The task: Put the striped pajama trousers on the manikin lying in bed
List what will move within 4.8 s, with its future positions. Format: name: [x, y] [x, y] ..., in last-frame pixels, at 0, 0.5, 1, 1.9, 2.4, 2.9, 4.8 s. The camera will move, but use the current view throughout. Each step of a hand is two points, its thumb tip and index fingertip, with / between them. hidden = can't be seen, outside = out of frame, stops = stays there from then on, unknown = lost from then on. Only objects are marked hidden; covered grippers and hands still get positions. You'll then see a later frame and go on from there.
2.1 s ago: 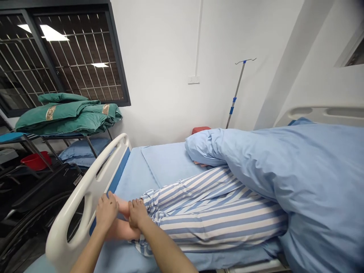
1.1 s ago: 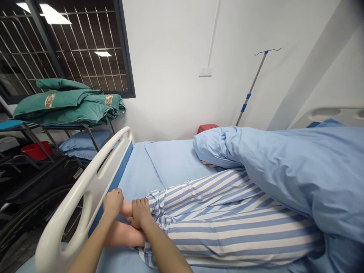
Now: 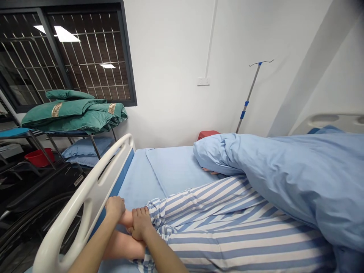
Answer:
nursing manikin: [212, 225] [212, 227] [210, 223] [211, 224] [212, 225] [217, 230] [220, 230]
right hand: [129, 230]/[134, 212] [129, 230]/[133, 212] [130, 230]/[132, 213] [130, 230]/[133, 213] [129, 230]/[132, 213] [130, 269]/[132, 240] outside/[133, 243]

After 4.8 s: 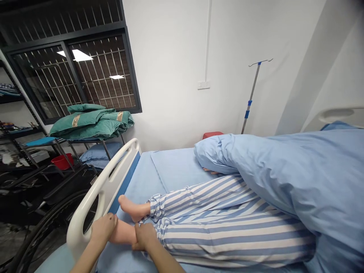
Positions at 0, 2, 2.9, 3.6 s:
left hand: [113, 218]/[113, 221] [124, 213]/[121, 216] [108, 228]/[113, 220] [122, 215]/[119, 218]

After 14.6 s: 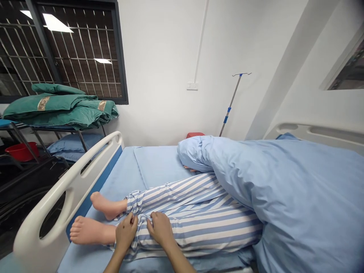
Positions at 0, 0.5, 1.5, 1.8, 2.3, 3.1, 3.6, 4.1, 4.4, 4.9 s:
blue and white striped pajama trousers: [192, 214] [193, 213] [186, 211] [186, 211] [183, 205] [184, 207] [189, 205] [183, 209] [182, 211] [184, 212]
left hand: [135, 218]/[135, 223] [124, 220]/[123, 224] [133, 201]/[127, 193] [131, 204]/[125, 194] [121, 207]/[120, 199] [132, 187]/[134, 191] [139, 180]/[138, 186] [140, 181]/[140, 186] [143, 181]/[143, 186] [154, 176]/[153, 181]
right hand: [151, 220]/[152, 219] [152, 220]/[152, 220] [151, 221]/[151, 221] [145, 208]/[143, 210] [124, 193]/[124, 198] [133, 183]/[133, 190] [141, 179]/[138, 187] [142, 178]/[141, 184] [144, 178]/[143, 185] [154, 174]/[154, 178]

